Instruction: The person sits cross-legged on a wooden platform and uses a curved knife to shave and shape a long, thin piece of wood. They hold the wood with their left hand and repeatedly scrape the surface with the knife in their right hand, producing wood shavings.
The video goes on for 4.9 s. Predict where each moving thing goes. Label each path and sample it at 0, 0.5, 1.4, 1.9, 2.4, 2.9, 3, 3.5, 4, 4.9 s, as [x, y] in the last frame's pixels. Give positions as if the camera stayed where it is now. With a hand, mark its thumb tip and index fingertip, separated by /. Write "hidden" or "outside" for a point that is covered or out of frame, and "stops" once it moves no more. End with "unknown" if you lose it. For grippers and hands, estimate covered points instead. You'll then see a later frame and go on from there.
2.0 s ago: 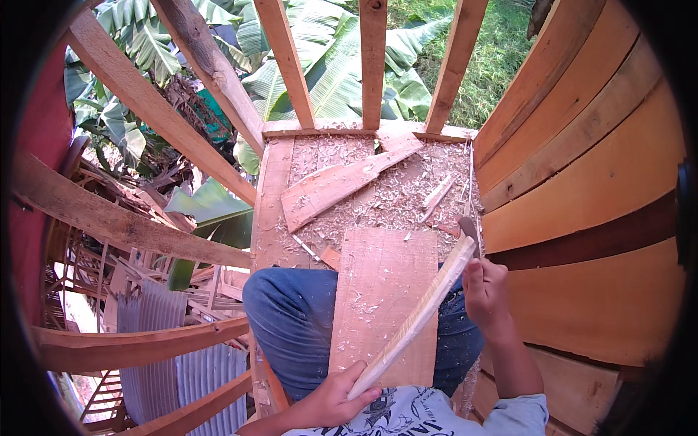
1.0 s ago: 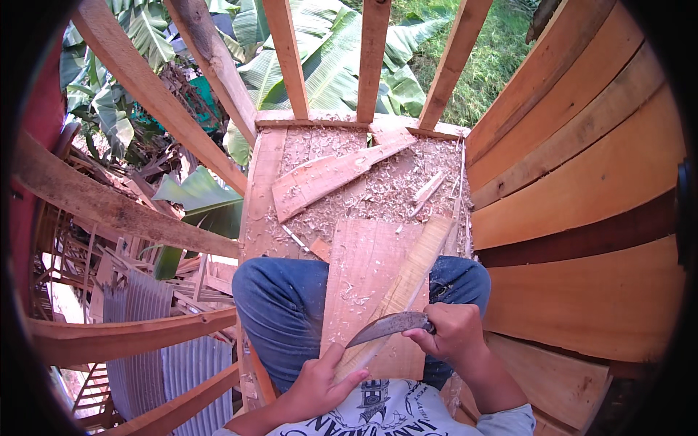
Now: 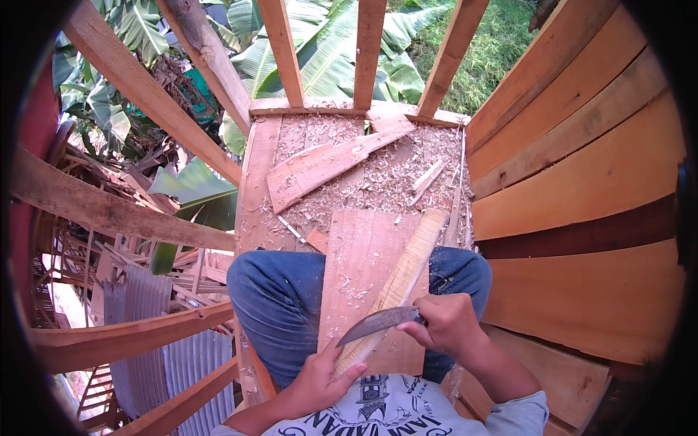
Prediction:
long thin piece of wood: [399, 287] [405, 290] [397, 293] [402, 295] [403, 300] [393, 293] [387, 280] [356, 297] [373, 286] [420, 286]
curved knife: [395, 316] [407, 307] [441, 260] [431, 272] [424, 281] [493, 241] [476, 255] [499, 249] [504, 246] [473, 253]
left hand: [367, 365]/[354, 350] [364, 372]/[349, 359] [366, 366]/[350, 355] [366, 370]/[349, 359] [368, 368]/[352, 358] [359, 367]/[346, 358] [356, 358]/[348, 350] [350, 330]/[342, 333] [374, 311]/[368, 312] [388, 360]/[405, 351]
right hand: [395, 325]/[429, 318] [408, 313]/[437, 309] [437, 277]/[462, 286] [429, 285]/[451, 292] [424, 291]/[451, 293] [493, 251]/[495, 273] [481, 263]/[486, 285] [484, 259]/[484, 278] [491, 255]/[490, 275] [432, 277]/[437, 285]

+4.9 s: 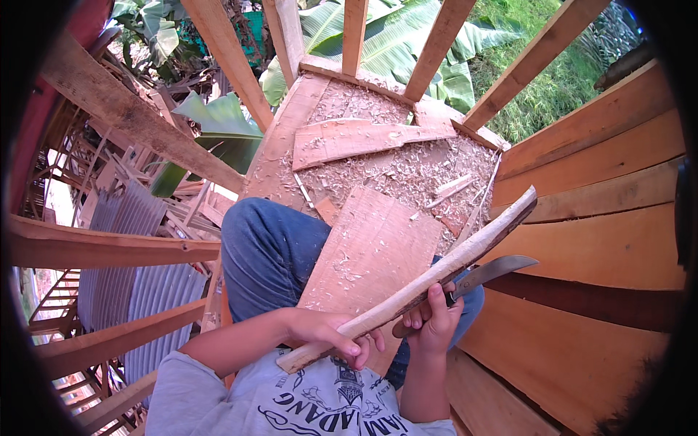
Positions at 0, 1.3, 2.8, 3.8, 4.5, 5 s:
long thin piece of wood: [420, 289] [431, 259] [426, 248] [417, 245] [423, 247] [429, 236]
curved knife: [482, 275] [441, 286] [409, 293] [391, 293] [465, 246] [424, 267]
left hand: [364, 352]/[380, 349] [351, 356]/[345, 336] [342, 359]/[326, 339] [354, 348]/[339, 330] [347, 348]/[330, 334] [351, 332]/[333, 318]
right hand: [436, 284]/[436, 294] [424, 303]/[438, 314] [403, 299]/[422, 302] [406, 286]/[421, 293] [454, 261]/[452, 277] [416, 273]/[439, 291]

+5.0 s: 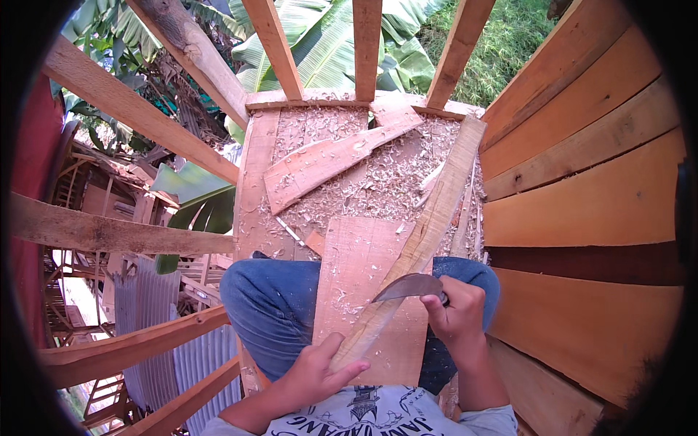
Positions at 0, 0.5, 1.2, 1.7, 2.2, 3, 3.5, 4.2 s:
long thin piece of wood: [419, 249] [390, 241] [409, 270] [406, 302] [447, 300] [444, 297] [454, 276] [461, 272]
curved knife: [420, 286] [395, 278] [429, 271] [450, 281] [476, 285] [482, 302] [472, 312] [418, 345]
left hand: [364, 366]/[345, 356] [351, 370]/[334, 357] [361, 367]/[349, 353] [387, 375]/[403, 343] [384, 392]/[385, 376] [392, 388]/[391, 391] [396, 374]/[390, 382] [398, 381]/[396, 379]
right hand: [411, 296]/[443, 303] [390, 291]/[430, 289] [423, 282]/[436, 286] [417, 316]/[396, 289] [438, 301]/[439, 294] [432, 328]/[440, 325] [436, 328]/[426, 331] [412, 359]/[444, 345]

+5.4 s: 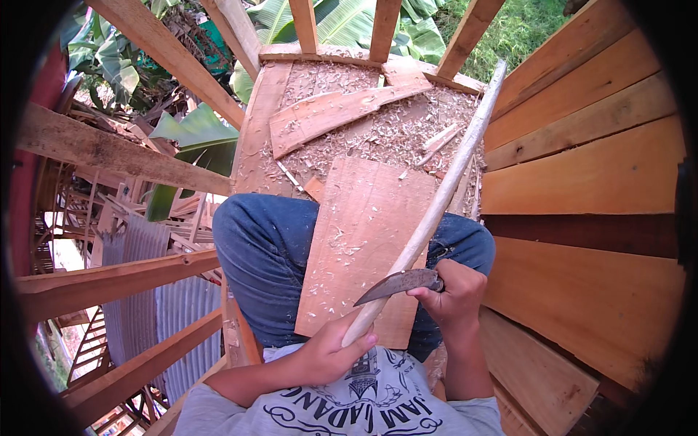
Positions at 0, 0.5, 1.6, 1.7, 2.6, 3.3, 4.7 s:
long thin piece of wood: [434, 211] [422, 211] [413, 208] [413, 209] [417, 225] [415, 222] [442, 238]
curved knife: [410, 280] [433, 275] [396, 278] [397, 278] [418, 253] [423, 252] [463, 234]
left hand: [374, 339]/[381, 319] [368, 335]/[365, 343] [364, 333]/[365, 310] [363, 333]/[365, 309] [363, 338]/[357, 335] [361, 337]/[357, 333] [360, 343]/[351, 340]
right hand: [396, 293]/[442, 287] [423, 285]/[453, 291] [382, 291]/[430, 285] [382, 291]/[431, 284] [406, 263]/[440, 270] [405, 267]/[446, 268] [446, 244]/[448, 254]

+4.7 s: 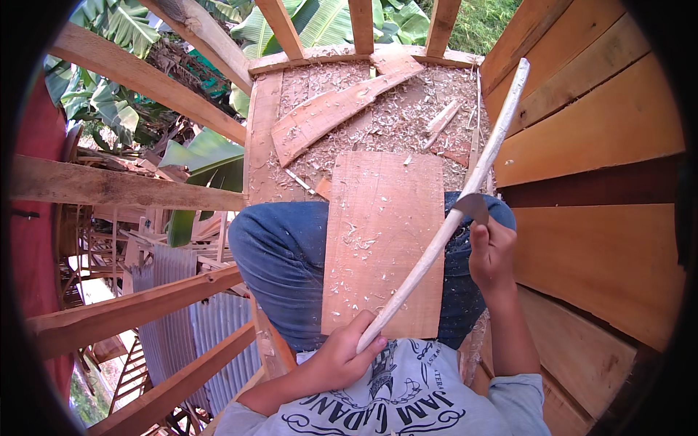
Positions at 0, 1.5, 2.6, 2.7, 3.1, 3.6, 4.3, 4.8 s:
long thin piece of wood: [455, 218] [344, 248] [398, 263] [398, 264] [388, 271] [396, 260] [377, 252] [380, 251]
curved knife: [476, 209] [527, 226] [415, 275] [414, 276] [506, 212] [403, 285] [418, 275] [403, 260]
left hand: [385, 336]/[376, 334] [356, 298]/[349, 251] [392, 320]/[388, 297] [392, 321]/[388, 299] [382, 326]/[384, 320] [385, 333]/[368, 332] [370, 328]/[354, 322] [375, 323]/[361, 322]
right hand: [458, 223]/[464, 233] [495, 260]/[493, 273] [410, 290]/[447, 285] [411, 287]/[452, 281] [503, 224]/[506, 242] [393, 298]/[447, 285] [414, 291]/[454, 288] [393, 275]/[451, 268]

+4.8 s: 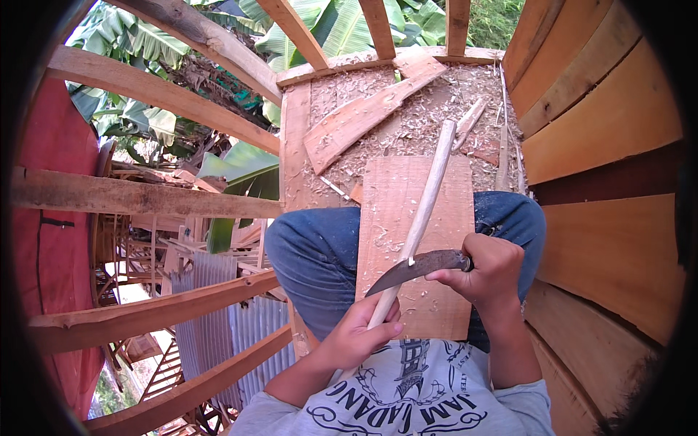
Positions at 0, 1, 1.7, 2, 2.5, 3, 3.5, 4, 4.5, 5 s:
long thin piece of wood: [408, 253] [402, 243] [422, 235] [419, 231] [420, 229] [430, 221] [443, 223] [452, 225] [459, 225] [449, 220]
curved knife: [430, 262] [416, 274] [443, 246] [445, 236] [450, 233] [462, 225] [473, 238] [490, 244] [530, 197] [598, 188]
left hand: [402, 324]/[388, 322] [394, 315]/[384, 298] [397, 319]/[389, 299] [398, 316]/[386, 300] [400, 315]/[385, 301] [397, 323]/[385, 308] [395, 328]/[383, 313] [405, 331]/[395, 317] [403, 332]/[393, 316] [410, 327]/[391, 307]
right hand: [420, 277]/[478, 269] [408, 289]/[463, 276] [425, 262]/[482, 243] [428, 251]/[484, 234] [435, 249]/[491, 226] [474, 284]/[476, 262] [476, 293]/[477, 271] [486, 299]/[493, 279] [526, 257]/[520, 244] [578, 230]/[568, 223]

